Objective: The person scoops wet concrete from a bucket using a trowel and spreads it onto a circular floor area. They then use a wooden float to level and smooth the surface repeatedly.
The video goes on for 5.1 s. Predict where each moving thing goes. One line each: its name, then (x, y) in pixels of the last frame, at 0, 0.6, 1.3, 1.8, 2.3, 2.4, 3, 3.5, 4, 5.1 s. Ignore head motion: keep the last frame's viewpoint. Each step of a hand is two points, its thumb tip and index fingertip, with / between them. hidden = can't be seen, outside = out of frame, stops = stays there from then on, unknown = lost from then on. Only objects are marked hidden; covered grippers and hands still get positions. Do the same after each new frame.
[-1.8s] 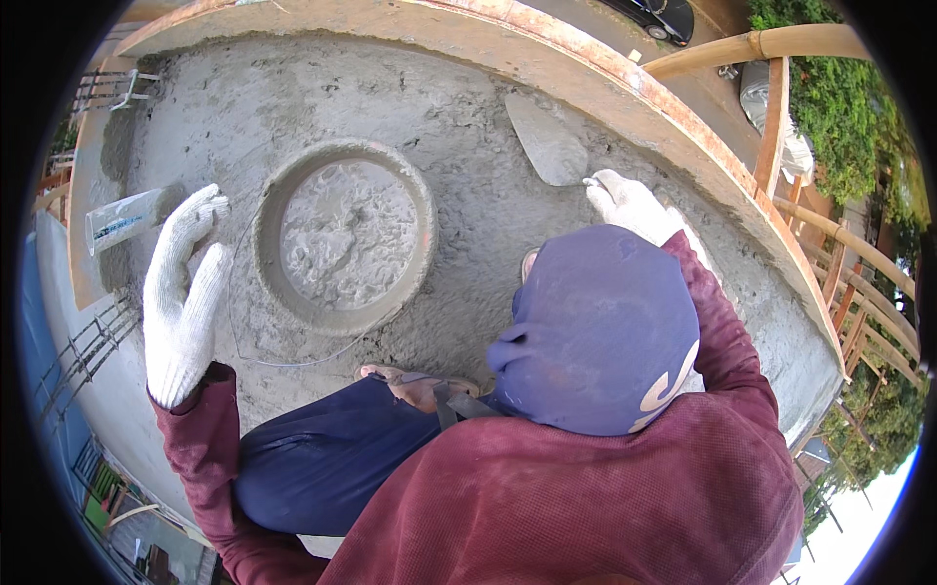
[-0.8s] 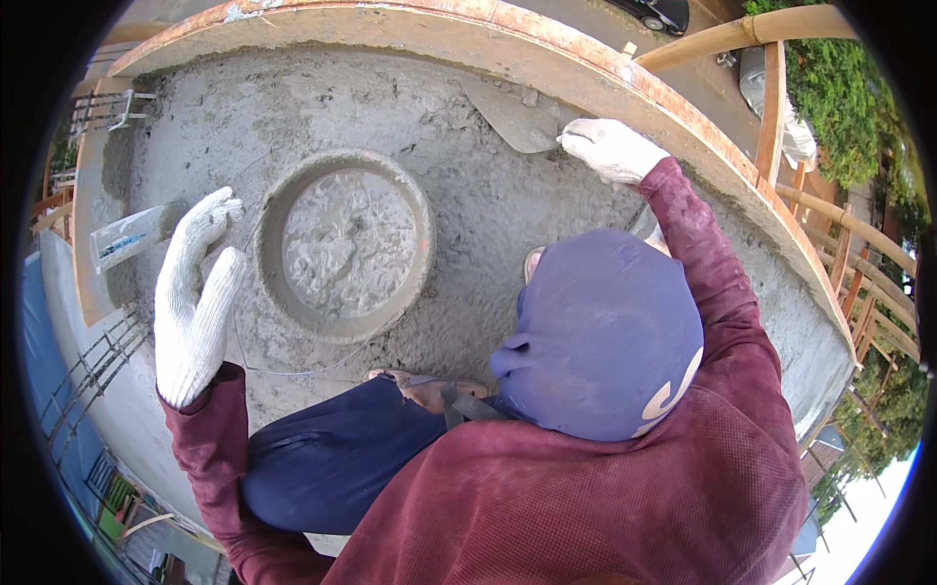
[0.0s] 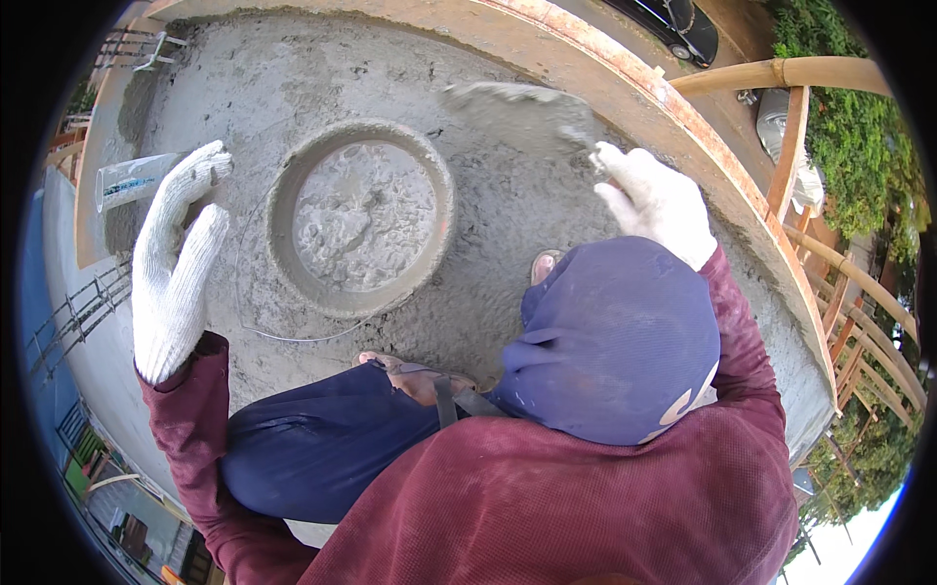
pointed trowel with wooden handle: (545, 120) (636, 199) (545, 162) (504, 86) (346, 176) (367, 178) (398, 170) (390, 193) (551, 88) (598, 166)
left hand: (215, 217)/(214, 165) (190, 229)/(197, 189) (200, 198)/(206, 161) (260, 264)/(252, 262) (154, 235)/(158, 206) (145, 244)/(148, 214) (121, 266)/(128, 223) (124, 239)/(127, 198) (118, 224)/(136, 179) (172, 189)/(196, 153)
right hand: (606, 190)/(600, 157) (646, 238)/(652, 239) (570, 206)/(574, 204) (588, 174)/(576, 132) (422, 172)/(396, 166) (452, 158)/(405, 159) (451, 152)/(455, 128) (488, 186)/(474, 161) (633, 157)/(618, 111) (610, 212)/(618, 209)

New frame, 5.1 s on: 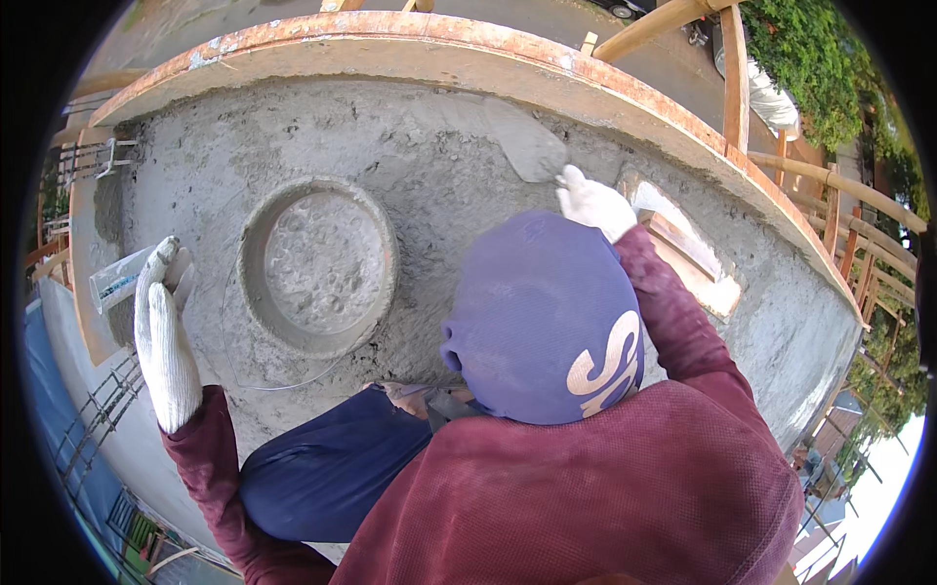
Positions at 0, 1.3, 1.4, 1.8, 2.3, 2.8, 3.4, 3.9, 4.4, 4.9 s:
pointed trowel with wooden handle: (536, 152) (112, 267) (95, 284) (84, 281) (93, 236) (76, 312) (81, 228) (141, 292) (155, 314) (160, 335)
rectangular wooden float: (679, 246) (554, 169) (516, 158) (490, 152) (465, 140) (479, 147) (489, 131) (456, 130) (446, 127) (285, 123)
left hand: (151, 288)/(164, 251) (140, 316)/(154, 293) (133, 337)/(146, 316) (114, 326)/(125, 309) (112, 277)/(123, 264) (124, 344)/(129, 327) (133, 272)/(143, 260) (193, 337)/(198, 327) (206, 378)/(220, 382) (227, 397)/(243, 388)
right hand: (560, 193)/(568, 188) (581, 183)/(584, 153) (529, 163)/(531, 134) (514, 159)/(513, 131) (439, 149)/(441, 122) (504, 156)/(505, 128) (433, 151)/(421, 117) (437, 145)/(433, 114) (423, 142)/(412, 114) (267, 123)/(247, 114)

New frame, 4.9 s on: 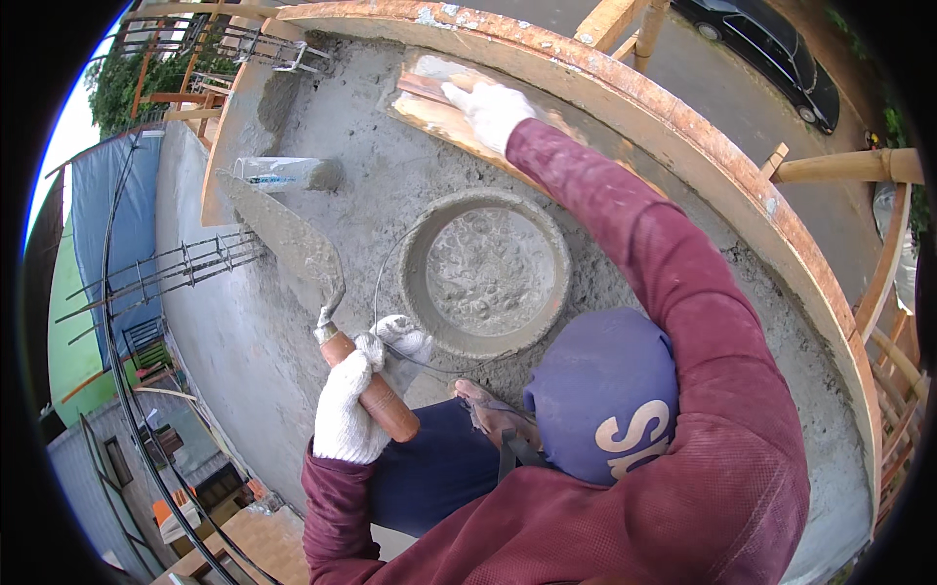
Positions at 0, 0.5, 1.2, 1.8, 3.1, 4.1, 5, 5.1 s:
pointed trowel with wooden handle: (310, 271) (308, 272) (324, 234) (391, 209) (133, 344) (533, 463) (661, 549) (651, 545)
round concrete bucket with wire handle: (485, 273) (485, 273) (485, 273) (485, 273) (554, 326) (687, 460) stops
rectangular wooden float: (505, 129) (563, 170) (764, 430) hidden (785, 446) stops
left hand: (356, 358)/(372, 354) (332, 349)/(352, 357) (340, 348)/(360, 323) (457, 285)/(467, 279) (151, 470)/(184, 450) (284, 581)/(303, 512) (762, 151)/(725, 116) (760, 123)/(737, 108)
right hand: (476, 109)/(458, 89) (553, 150)/(528, 123) (764, 448)/(792, 420) (694, 570)/(741, 496) (502, 376)/(508, 382) (624, 445)/(641, 438) (615, 541)/(614, 541) (612, 552)/(613, 544)

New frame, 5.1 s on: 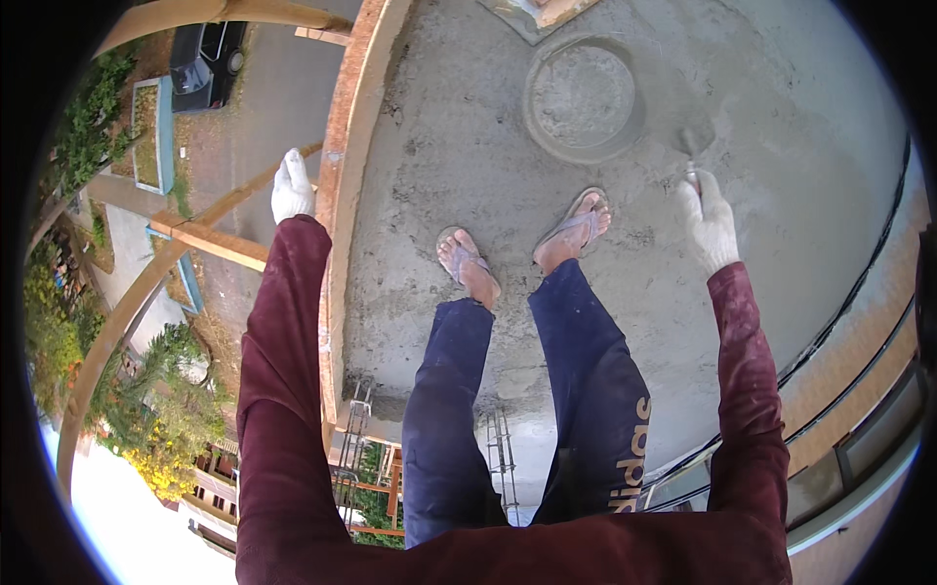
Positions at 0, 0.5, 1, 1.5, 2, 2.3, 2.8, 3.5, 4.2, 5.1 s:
pointed trowel with wooden handle: (691, 129) (647, 107) (640, 135) (597, 117) (594, 121) (497, 93) (445, 62) (455, 82) (466, 42) (547, 115)
left hand: (292, 156)/(294, 155) (324, 148)/(322, 140) (316, 146)/(314, 139) (320, 145)/(322, 136) (318, 146)/(326, 133) (312, 152)/(319, 132) (322, 153)/(323, 136) stops
right hand: (682, 185)/(688, 172) (645, 157)/(660, 153) (635, 178)/(642, 188) (590, 148)/(592, 152) (587, 185)/(596, 170) (502, 154)/(513, 140) (465, 80)/(467, 91) (457, 116)/(472, 116) (470, 73)/(486, 70) (541, 176)/(542, 152)

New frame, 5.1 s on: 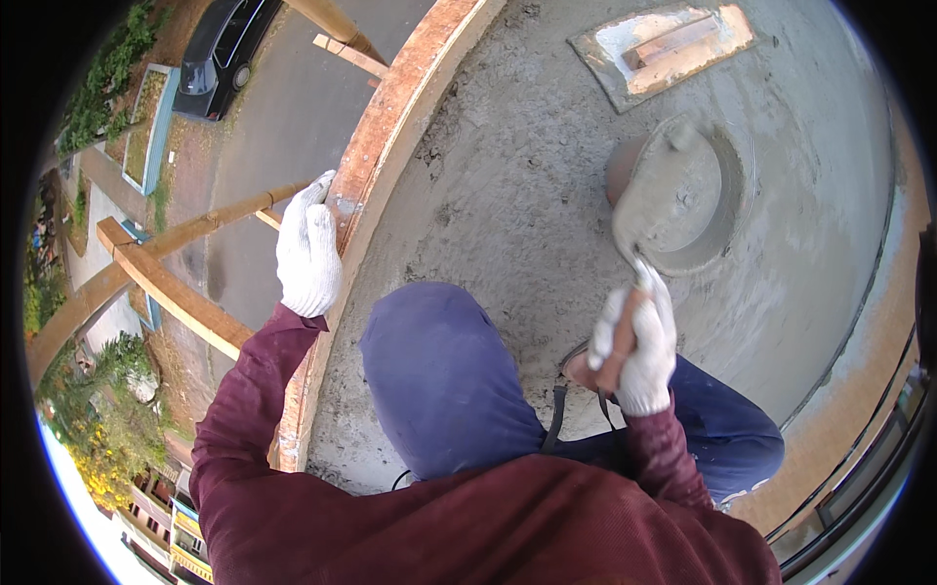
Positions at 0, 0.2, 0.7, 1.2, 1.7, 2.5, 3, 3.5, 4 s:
pointed trowel with wooden handle: (656, 212) (580, 192) (468, 211) (471, 209) (477, 220) (534, 213) (483, 171) (473, 168) (446, 171)
left hand: (321, 205)/(325, 179) (320, 207)/(324, 179) (322, 209)/(323, 182) (327, 205)/(329, 177) (329, 206)/(330, 177) (332, 205)/(331, 177) (331, 200)/(331, 172) (332, 197)/(341, 180) (341, 209)/(341, 186)
right hand: (645, 296)/(634, 259) (607, 266)/(594, 246) (497, 257)/(501, 233) (499, 254)/(504, 246) (510, 274)/(513, 252) (553, 278)/(560, 256) (481, 232)/(500, 208) (469, 235)/(484, 208) (393, 232)/(431, 198)

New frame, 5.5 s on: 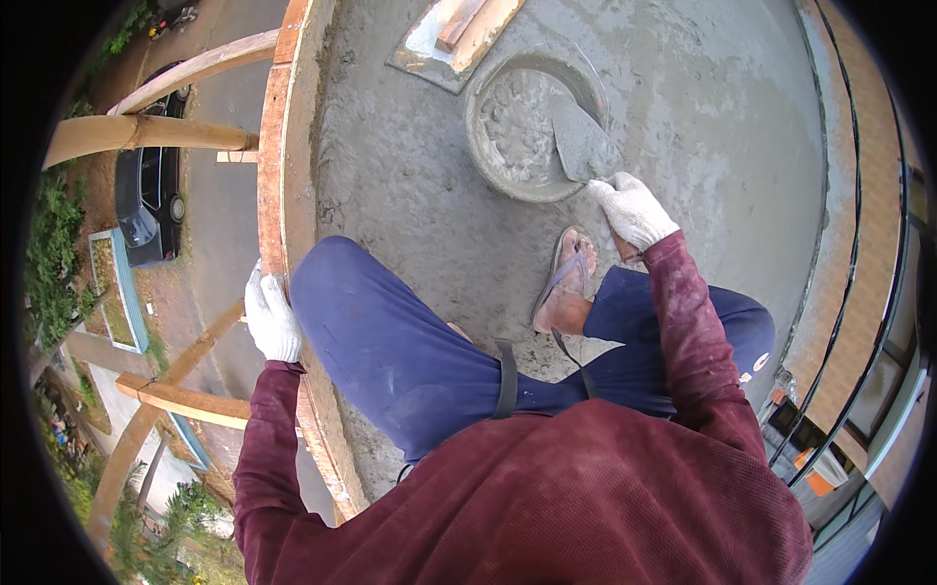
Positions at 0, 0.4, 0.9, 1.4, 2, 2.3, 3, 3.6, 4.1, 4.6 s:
pointed trowel with wooden handle: (587, 151) (555, 146) (517, 149) (373, 164) (377, 190) (398, 172) (486, 106) (722, 139) (607, 87) (586, 101)
rectangular wooden float: (458, 29) (458, 29) (458, 29) (458, 29) (458, 29) (458, 29) (458, 29) (441, 18) (357, 212) (364, 108)
left hand: (266, 279)/(260, 265) (265, 277)/(259, 263) (267, 279)/(263, 264) (264, 286)/(254, 262) (273, 283)/(261, 259) (272, 279)/(258, 257) (294, 88)/(279, 73) (434, 15)/outside (364, 274)/(341, 245) (364, 105)/(356, 76)
right hand: (588, 184)/(604, 187) (566, 176)/(564, 190) (554, 218)/(546, 209) (395, 188)/(401, 199) (405, 221)/(413, 229) (449, 289)/(454, 271) (551, 152)/(542, 139) (741, 233)/(748, 200) (645, 145)/(641, 103) (627, 145)/(628, 105)

